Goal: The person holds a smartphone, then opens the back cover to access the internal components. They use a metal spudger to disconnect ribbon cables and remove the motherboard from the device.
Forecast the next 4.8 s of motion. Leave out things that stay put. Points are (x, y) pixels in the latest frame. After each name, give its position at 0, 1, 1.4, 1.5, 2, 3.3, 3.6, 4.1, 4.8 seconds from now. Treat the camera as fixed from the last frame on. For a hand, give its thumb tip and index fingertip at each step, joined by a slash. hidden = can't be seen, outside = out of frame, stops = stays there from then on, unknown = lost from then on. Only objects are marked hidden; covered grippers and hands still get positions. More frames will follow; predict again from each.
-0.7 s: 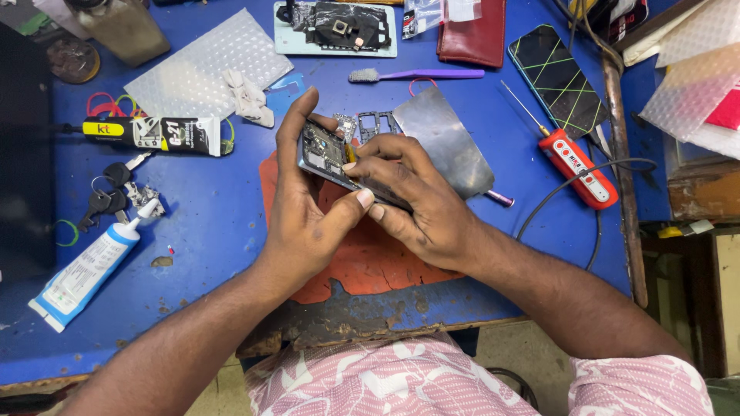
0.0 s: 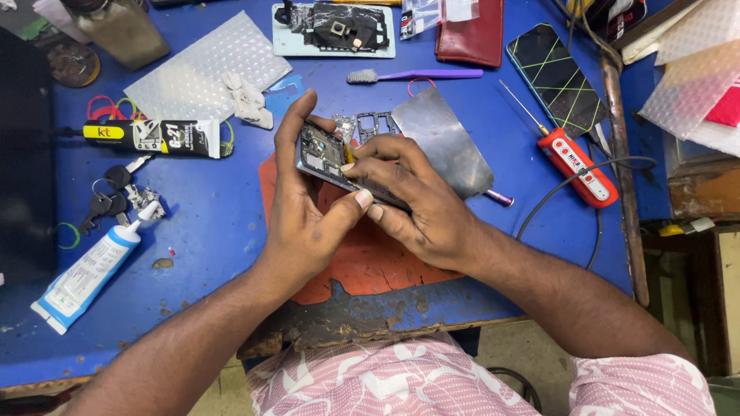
smartphone with open back: (349, 171) (349, 170) (348, 171) (348, 171) (348, 171) (349, 169) (345, 170) (356, 159) (343, 141)
left hand: (360, 200)/(304, 107) (359, 198)/(306, 105) (358, 199)/(306, 101) (358, 198)/(306, 104) (358, 198)/(305, 106) (358, 197)/(306, 104) (359, 196)/(296, 96) (340, 169)/(339, 147) (334, 165)/(335, 136)
right hand: (368, 208)/(351, 170) (368, 208)/(351, 170) (367, 209)/(350, 171) (367, 208)/(350, 170) (367, 208)/(350, 169) (365, 204)/(351, 167) (366, 206)/(355, 165) (404, 165)/(374, 128) (373, 192)/(366, 160)

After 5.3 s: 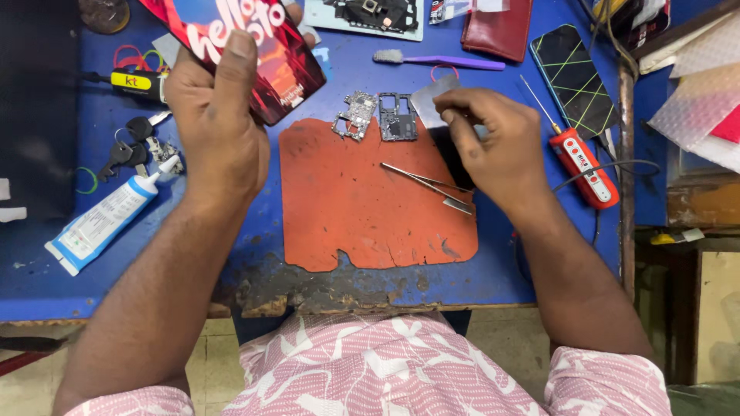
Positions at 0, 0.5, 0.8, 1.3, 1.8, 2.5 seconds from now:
smartphone with open back: (237, 35) (221, 18) (233, 36) (256, 51) (241, 49) (247, 38)
black plastic motherboard cover frame: (397, 117) (397, 117) (397, 117) (413, 114) (415, 120) outside
left hand: (245, 36)/(267, 25) (233, 19)/outside (258, 57)/(283, 45) (272, 70)/(296, 61) (258, 63)/(284, 59) (262, 55)/(291, 50)
right hand: (450, 112)/(444, 97) (428, 127)/(430, 99) (427, 123)/(428, 94) (417, 143)/(407, 84) (415, 148)/(409, 86) (390, 14)/outside

